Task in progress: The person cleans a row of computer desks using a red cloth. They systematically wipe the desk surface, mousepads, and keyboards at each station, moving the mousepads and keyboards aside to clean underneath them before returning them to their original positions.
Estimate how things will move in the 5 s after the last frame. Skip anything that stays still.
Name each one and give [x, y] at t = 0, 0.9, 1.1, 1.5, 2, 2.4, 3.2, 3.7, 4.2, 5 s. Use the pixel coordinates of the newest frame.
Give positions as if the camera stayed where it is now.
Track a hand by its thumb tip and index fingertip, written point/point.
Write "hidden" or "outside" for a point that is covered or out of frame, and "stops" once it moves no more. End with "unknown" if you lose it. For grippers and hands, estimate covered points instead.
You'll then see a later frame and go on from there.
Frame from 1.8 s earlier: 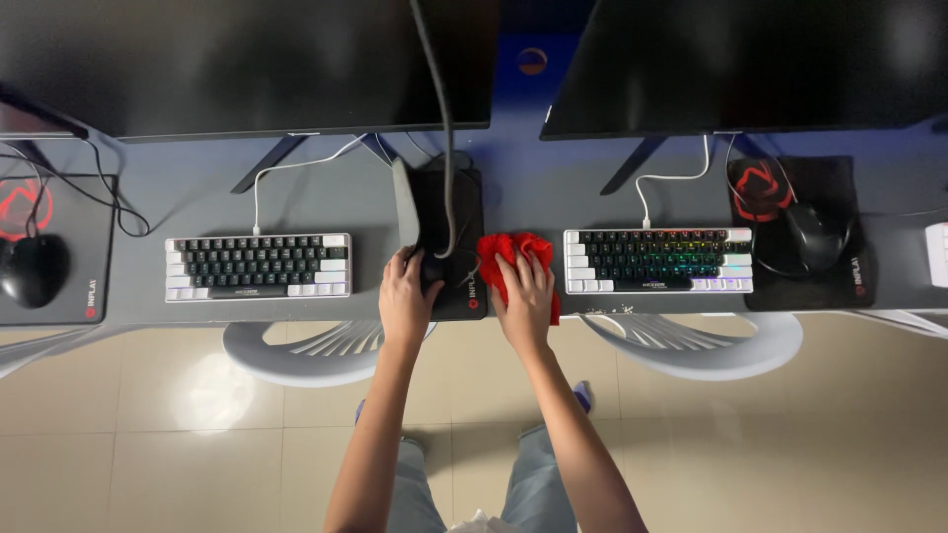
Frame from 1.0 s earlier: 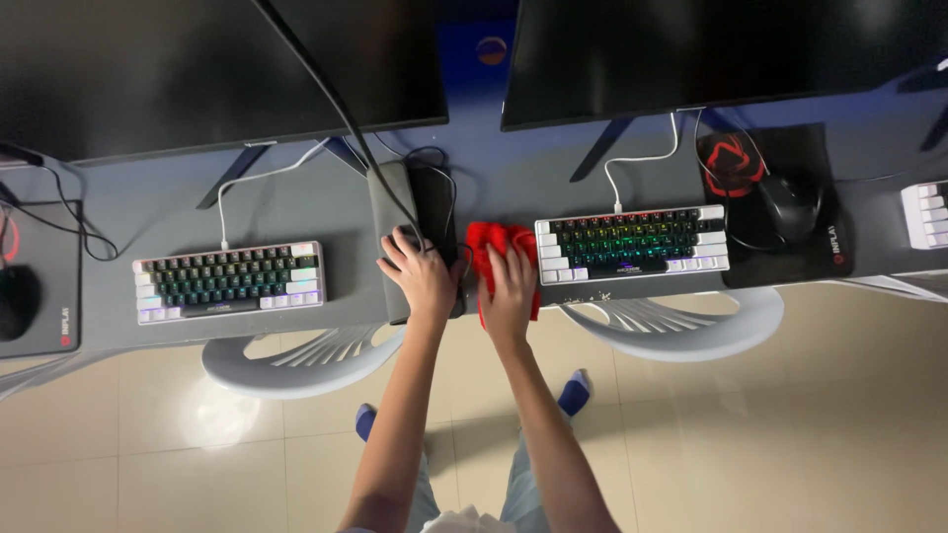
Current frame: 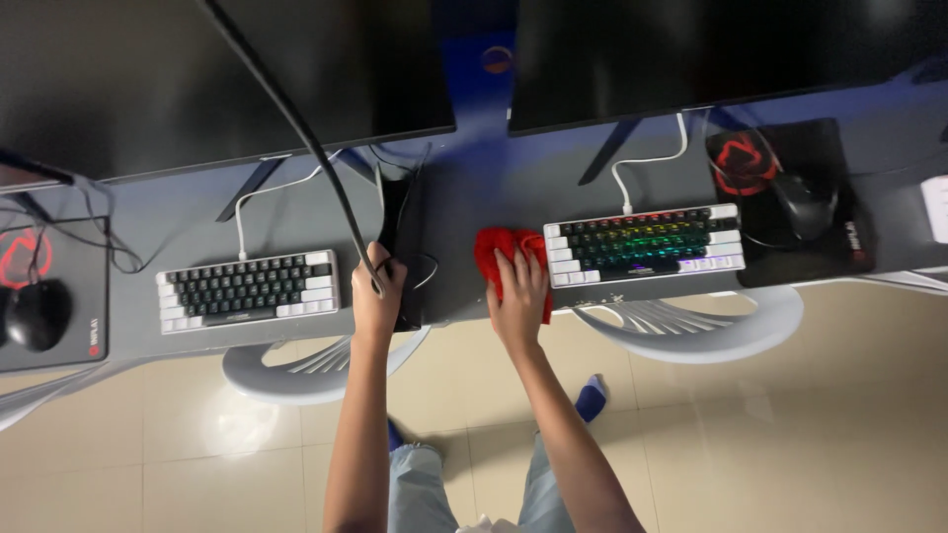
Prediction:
red cloth: [512, 264] [447, 257] [391, 280] [394, 186] [418, 166] [379, 174] [317, 177] [413, 285] [432, 329] [440, 385]
black mousepad with red logo: [397, 244] [329, 271] [334, 267] [335, 254] [324, 258] [318, 261] [304, 279] [371, 260] [397, 227] [404, 247]
black wired mouse: [385, 269] [302, 295] [305, 292] [306, 283] [294, 286] [290, 290] [277, 310] [343, 279] [388, 256] [389, 272]
left hand: [394, 260]/[384, 264] [304, 287]/[292, 291] [306, 286]/[294, 288] [308, 276]/[296, 278] [295, 278]/[285, 281] [289, 280]/[281, 285] [274, 300]/[263, 304] [338, 273]/[326, 275] [384, 250]/[375, 253] [346, 269]/[339, 245]
right hand: [491, 282]/[498, 253] [420, 272]/[427, 248] [380, 307]/[372, 282] [382, 199]/[376, 173] [388, 153]/[403, 150] [354, 167]/[354, 145] [302, 193]/[292, 159] [388, 308]/[383, 284] [421, 358]/[411, 326] [439, 384]/[436, 359]

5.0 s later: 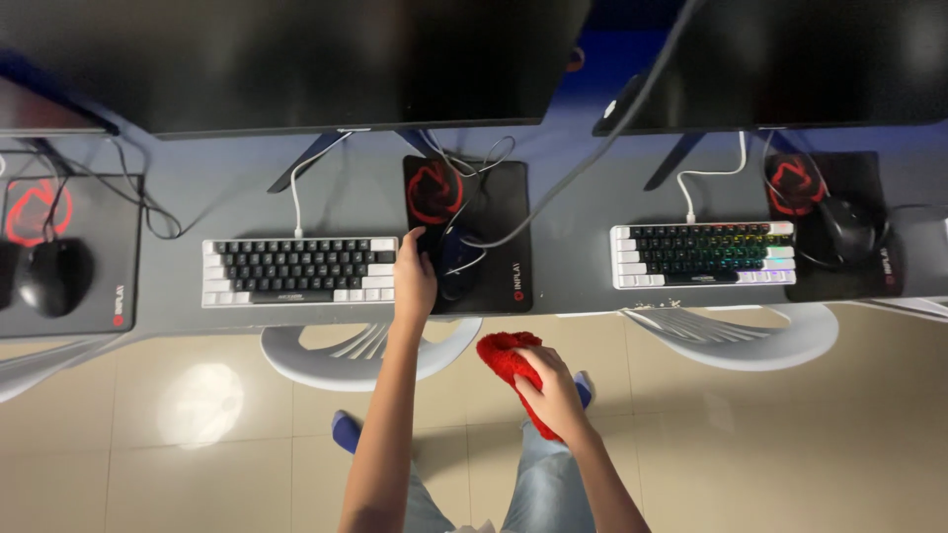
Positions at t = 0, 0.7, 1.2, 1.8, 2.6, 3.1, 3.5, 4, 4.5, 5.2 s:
red cloth: [520, 376] [410, 371] [365, 325] [309, 207] [295, 305] [283, 305] [240, 336] [216, 340] [205, 212] [169, 158]
black and white backlit keyboard: [301, 271] [297, 273] [269, 262] [257, 262] [232, 256] [254, 250] [273, 262] [282, 262] [286, 251] [286, 251]
left hand: [421, 253]/[419, 227] [297, 326]/[275, 253] [252, 315]/[214, 244] [231, 315]/[185, 239] [204, 306]/[161, 226] [229, 300]/[187, 218] [251, 302]/[229, 225] [256, 279]/[238, 223] [218, 258]/[193, 206] [119, 212]/[105, 189]
right hand: [518, 375]/[516, 350] [411, 370]/[421, 343] [354, 329]/[369, 307] [298, 245]/[295, 208] [249, 294]/[254, 279] [237, 286]/[255, 249] [223, 359]/[209, 329] [222, 343]/[228, 310] [202, 200]/[212, 174] [152, 166]/[133, 137]

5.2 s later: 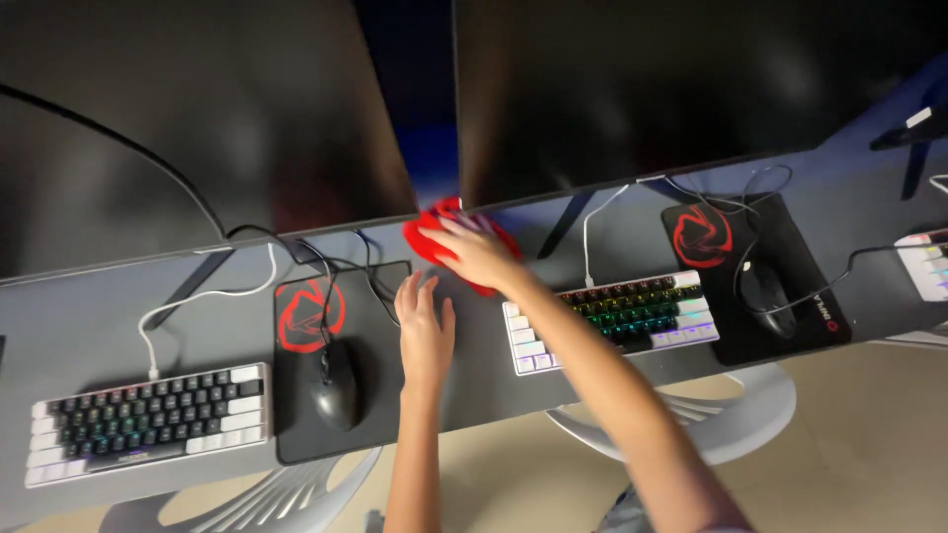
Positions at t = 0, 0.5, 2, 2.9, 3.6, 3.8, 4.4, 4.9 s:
red cloth: [458, 243] [446, 204] [443, 317] [451, 342] stops
black mousepad with red logo: [345, 363] [345, 363] [345, 363] [344, 353] [365, 348] [370, 341] [381, 341] [365, 344]
black wired mouse: [336, 386] [336, 386] [306, 369] [332, 373] [332, 373] hidden hidden hidden
left hand: [448, 301]/[433, 279] [389, 310]/[360, 287] [333, 389]/[278, 364] [325, 427]/[270, 426] [348, 381]/[318, 377] [398, 362]/[319, 332] [410, 363]/[375, 333] [389, 378]/[371, 355]
right hand: [439, 255]/[425, 228] [402, 208]/[411, 177] [425, 328]/[418, 295] [431, 354]/[427, 320] stops

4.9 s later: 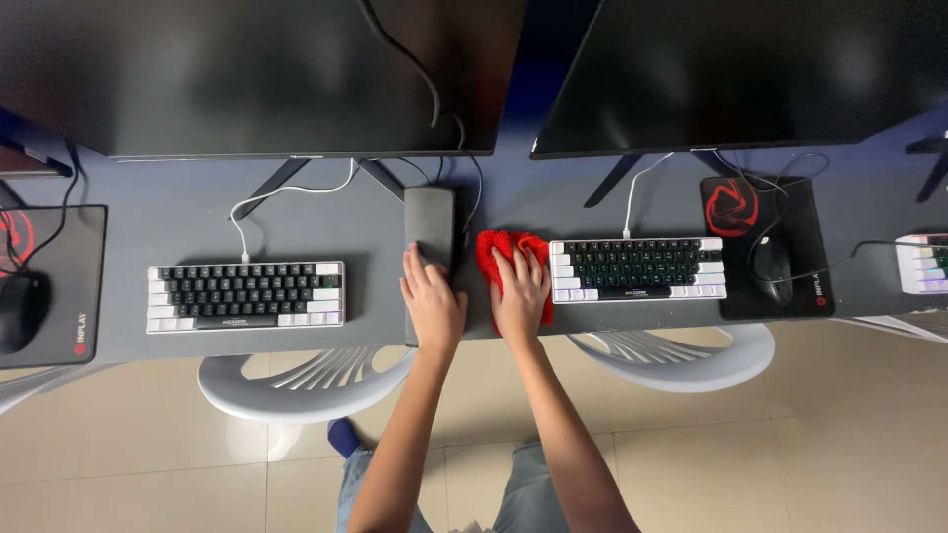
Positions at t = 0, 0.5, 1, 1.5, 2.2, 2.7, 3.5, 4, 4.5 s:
red cloth: [514, 268] [513, 271] [426, 181] [413, 216] [426, 290] [430, 312] [408, 295] [507, 235] [463, 289]
black mousepad with red logo: [431, 264] [425, 264] [360, 269] [333, 292] [331, 293] [350, 293] [346, 292] [382, 299] [392, 282]
black wired mouse: hidden hidden [352, 304] [314, 327] [306, 325] [323, 322] hidden hidden hidden
left hand: [456, 294]/[446, 274] [432, 291]/[420, 288] [367, 294]/[356, 294] [334, 315]/[323, 316] [328, 315]/[318, 313] [345, 313]/[335, 314] [335, 317]/[327, 320] [374, 321]/[366, 326] [382, 306]/[374, 309]
right hand: [494, 282]/[496, 250] [493, 282]/[495, 252] [401, 179]/[402, 165] [388, 227]/[383, 191] [415, 306]/[410, 277] [414, 334]/[411, 306] [380, 299]/[380, 276] [488, 227]/[505, 204] [435, 300]/[446, 271]

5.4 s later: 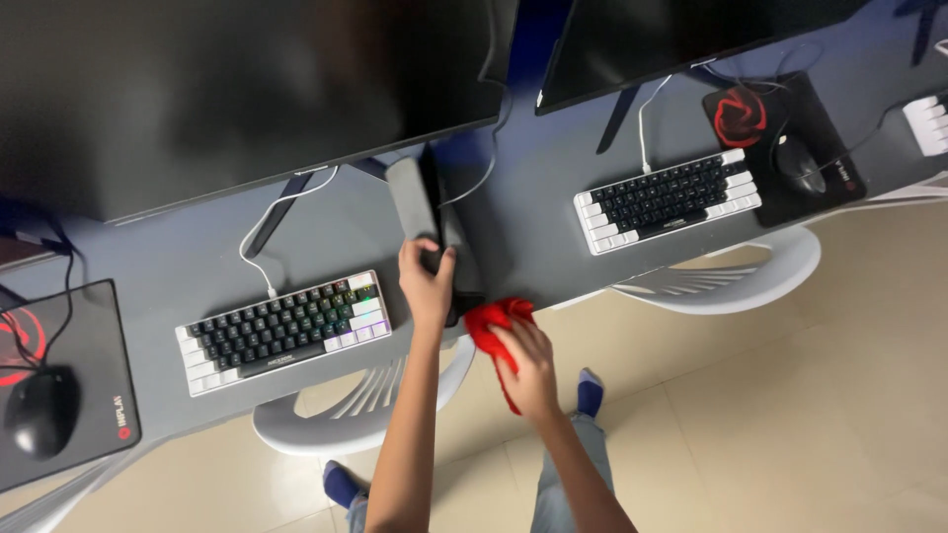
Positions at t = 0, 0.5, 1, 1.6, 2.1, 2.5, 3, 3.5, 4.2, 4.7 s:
red cloth: [501, 341] [562, 307] [530, 296] [536, 314] [401, 342] [390, 343] [333, 218] [317, 281] [281, 294] [275, 389]
black mousepad with red logo: [436, 240] [449, 240] [449, 238] [453, 247] stops
black wired mouse: [431, 261] [468, 248] [474, 245] [475, 255] stops
black and white backlit keyboard: [283, 332] [283, 332] [283, 332] [283, 332] [283, 332] [265, 336] [174, 334] [234, 357] [201, 371] [212, 344]
left hand: [446, 249]/[429, 251] [425, 273]/[404, 244] [412, 272]/[388, 236] [434, 337]/[419, 304] [324, 376]/[280, 318] [281, 376]/[232, 309] [186, 378]/[93, 322] [229, 407]/[160, 331] [187, 426]/[120, 343] [203, 402]/[131, 326]
right hand: [500, 353]/[497, 327] [571, 289]/[574, 270] [531, 274]/[523, 267] [537, 293]/[539, 289] [401, 331]/[404, 304] [385, 353]/[394, 329] [301, 228]/[309, 197] [320, 315]/[322, 287] [282, 369]/[284, 340] [212, 401]/[213, 371]

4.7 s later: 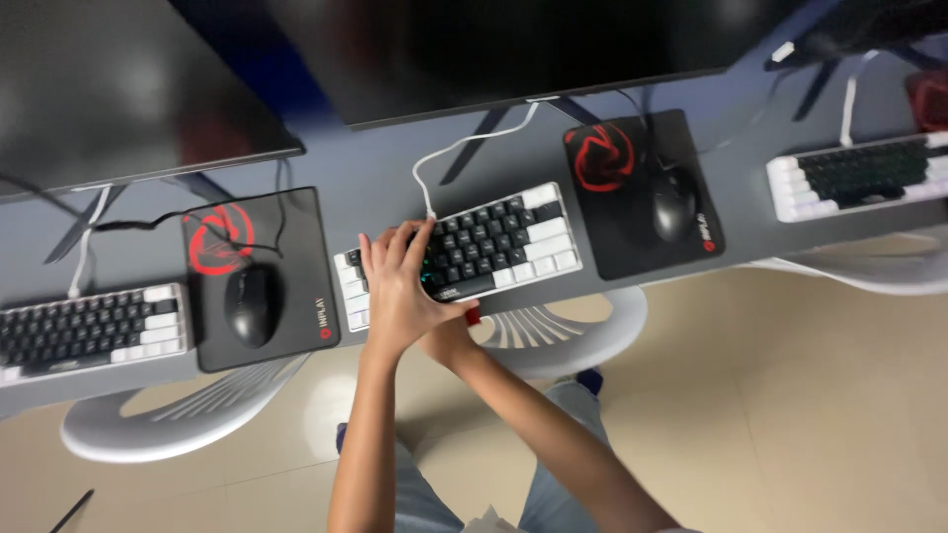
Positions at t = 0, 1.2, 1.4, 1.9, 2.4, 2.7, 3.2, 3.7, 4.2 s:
red cloth: [468, 314] [535, 276] [413, 165] [375, 152] [386, 138] [329, 173] [271, 164] [334, 187] [333, 247]
black and white backlit keyboard: [458, 256] [494, 244] stops
black mousepad with red logo: [261, 278] [261, 278] [261, 278] [261, 278] [261, 278] [261, 278] [261, 278] [272, 289] [286, 286]
black wired mouse: [253, 302] [253, 302] [253, 302] [253, 302] [253, 302] [253, 302] [253, 302] [266, 298] [284, 295]
left hand: [472, 305]/[430, 221] [507, 278]/[479, 203] [433, 252]/[398, 217] [362, 236]/[333, 206] [267, 226]/[234, 202] [233, 230]/[214, 220] [146, 214]/[158, 209] [242, 337]/[233, 312] [275, 329]/[209, 291]
right hand: [412, 317]/[411, 289] [534, 272]/[546, 242] [392, 184]/[383, 150] [347, 161]/[356, 141] [369, 124]/[376, 105] [310, 181]/[299, 155] [219, 170]/[226, 150] [313, 194]/[310, 163] [325, 274]/[315, 241]

